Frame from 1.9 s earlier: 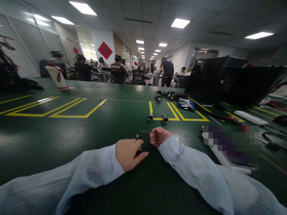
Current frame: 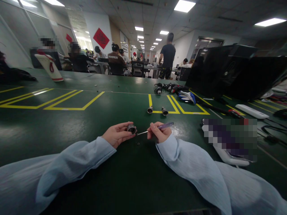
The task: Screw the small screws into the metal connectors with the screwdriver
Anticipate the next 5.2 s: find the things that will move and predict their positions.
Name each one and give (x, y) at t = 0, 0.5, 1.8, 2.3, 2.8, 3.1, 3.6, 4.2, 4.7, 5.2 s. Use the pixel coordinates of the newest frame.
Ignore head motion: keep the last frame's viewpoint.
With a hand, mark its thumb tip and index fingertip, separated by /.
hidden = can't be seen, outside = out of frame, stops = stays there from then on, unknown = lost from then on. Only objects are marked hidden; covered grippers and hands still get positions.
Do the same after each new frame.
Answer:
purple-handled screwdriver: (157, 128) (148, 138) (155, 133) (151, 130) (149, 133) (144, 138) (143, 141) (143, 142) (143, 141) (144, 137)
left hand: (131, 134)/(132, 123) (133, 134)/(133, 124) (133, 132)/(133, 123) (130, 132)/(132, 122) (133, 130)/(132, 121) (134, 130)/(132, 121) (134, 128)/(134, 122) (135, 128)/(135, 121) (135, 128)/(135, 122) (133, 126)/(133, 120)
right hand: (150, 124)/(148, 131) (139, 136)/(136, 140) (144, 131)/(144, 139) (141, 128)/(142, 138) (140, 130)/(138, 134) (135, 134)/(134, 136) stops

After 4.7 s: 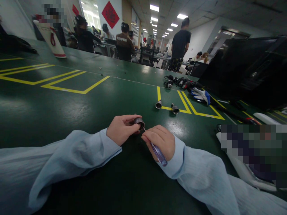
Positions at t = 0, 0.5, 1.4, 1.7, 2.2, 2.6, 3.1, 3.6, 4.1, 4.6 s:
purple-handled screwdriver: (155, 148) (156, 142) (152, 142) (153, 144) (153, 144) (155, 139) (157, 139) (162, 138) (160, 136) (158, 136)
round metal connector: (139, 124) (137, 123) (138, 124) (138, 123) (139, 124) (142, 124) (140, 123) (140, 122) (139, 122) (141, 130)
right hand: (144, 137)/(143, 139) (145, 137)/(142, 138) (141, 136)/(141, 137) (142, 136)/(141, 137) (142, 136)/(141, 137) (145, 134)/(142, 133) (147, 134)/(143, 133) (151, 132)/(146, 136) (149, 130)/(151, 145) (146, 132)/(147, 145)

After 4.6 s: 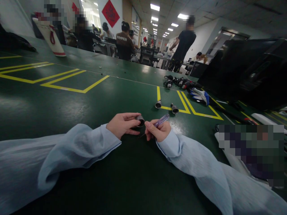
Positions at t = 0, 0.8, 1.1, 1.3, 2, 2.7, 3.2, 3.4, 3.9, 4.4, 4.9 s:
purple-handled screwdriver: (156, 125) (160, 124) (155, 116) (153, 116) (150, 116) (159, 114) (162, 107) (162, 107) (149, 115) (146, 116) (154, 110)
round metal connector: (140, 121) (139, 111) (138, 106) (139, 106) (136, 108) (136, 107) (133, 97) (133, 96) (130, 96) stops
round metal connector: (158, 105) (158, 105) (158, 105) (158, 105) (158, 105) (158, 105) (159, 107) (158, 107) (144, 115) (134, 125) (126, 109)
left hand: (142, 123)/(141, 114) (138, 114)/(138, 107) (137, 109)/(138, 103) (137, 109)/(138, 102) (137, 107)/(139, 102) (136, 106)/(138, 101) (134, 98)/(134, 94) (136, 98)/(135, 93) (138, 127)/(145, 113) (131, 129)/(139, 122) (132, 124)/(135, 124)
right hand: (145, 121)/(146, 134) (150, 120)/(147, 124) (147, 114)/(143, 113) (145, 113)/(141, 112) (143, 112)/(138, 112) (151, 109)/(147, 106) (155, 108)/(159, 102) (155, 108)/(159, 104) (135, 121)/(145, 112) (137, 127)/(140, 117) (149, 104)/(144, 109)

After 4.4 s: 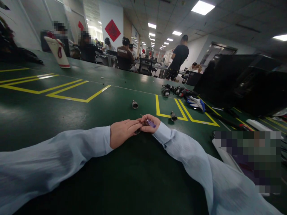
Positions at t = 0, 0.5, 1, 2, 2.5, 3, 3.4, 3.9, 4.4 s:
purple-handled screwdriver: (148, 121) (154, 116) (154, 120) (147, 123) (144, 124) stops
round metal connector: (139, 128) (132, 116) (131, 119) (132, 113) (130, 114) (129, 115) stops
left hand: (136, 132)/(143, 127) (137, 128)/(139, 128) (131, 122)/(136, 121) (134, 117)/(133, 110) (134, 116)/(132, 111) (133, 115)/(132, 112) stops
right hand: (141, 130)/(143, 122) (150, 111)/(146, 115) (146, 115)/(147, 123) (141, 120)/(136, 120) (138, 120)/(132, 119) (137, 121)/(131, 120) stops

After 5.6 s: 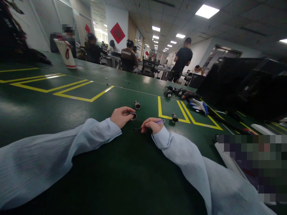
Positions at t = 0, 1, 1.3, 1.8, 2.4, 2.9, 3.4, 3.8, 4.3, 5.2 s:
purple-handled screwdriver: (152, 125) (151, 123) (151, 123) (152, 119) (155, 113) (154, 122) (149, 132) (148, 130) (148, 131) (152, 116)
round metal connector: (133, 116) (135, 118) (136, 119) (134, 121) (136, 121) (135, 120) (133, 122) (133, 123) (132, 122) (132, 119)
left hand: (136, 116)/(136, 113) (139, 118)/(138, 114) (139, 119)/(138, 115) (136, 121)/(136, 117) (137, 118)/(137, 115) (137, 122)/(136, 115) (136, 123)/(135, 118) (137, 122)/(135, 118) (136, 122)/(135, 118) (135, 120)/(134, 115)
right hand: (145, 125)/(142, 127) (144, 122)/(141, 124) (144, 123)/(140, 124) (147, 120)/(144, 121) (148, 118)/(146, 120) (148, 120)/(144, 123) (142, 128)/(139, 130) (141, 127)/(138, 130) (141, 128)/(137, 130) (149, 115)/(146, 116)

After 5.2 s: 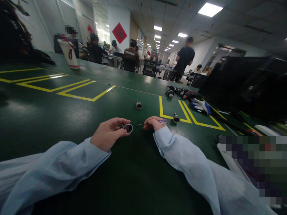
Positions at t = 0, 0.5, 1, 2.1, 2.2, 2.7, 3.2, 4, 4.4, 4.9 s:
purple-handled screwdriver: (153, 122) (152, 122) (153, 126) (145, 150) (145, 150) (142, 152) (137, 150) (134, 158) (141, 168) (169, 133)
round metal connector: (139, 105) (139, 105) (139, 105) (139, 105) (139, 105) (139, 105) (139, 105) (139, 104) (123, 148) (139, 142)
round metal connector: (128, 128) (128, 129) (128, 129) (127, 131) (127, 131) (118, 113) (105, 101) (103, 98) stops
left hand: (132, 130)/(130, 122) (131, 130)/(130, 123) (131, 129)/(129, 121) (130, 131)/(133, 125) (130, 131)/(133, 126) (118, 115)/(121, 111) (105, 102)/(106, 98) (142, 109)/(140, 104) (129, 149)/(128, 143) (144, 146)/(140, 140)
right hand: (149, 121)/(146, 123) (147, 123)/(144, 125) (149, 126)/(146, 128) (136, 144)/(131, 144) (136, 144)/(131, 144) (134, 147)/(129, 146) (130, 149)/(127, 149) (123, 158)/(120, 155) (132, 166)/(125, 162) (160, 128)/(157, 127)

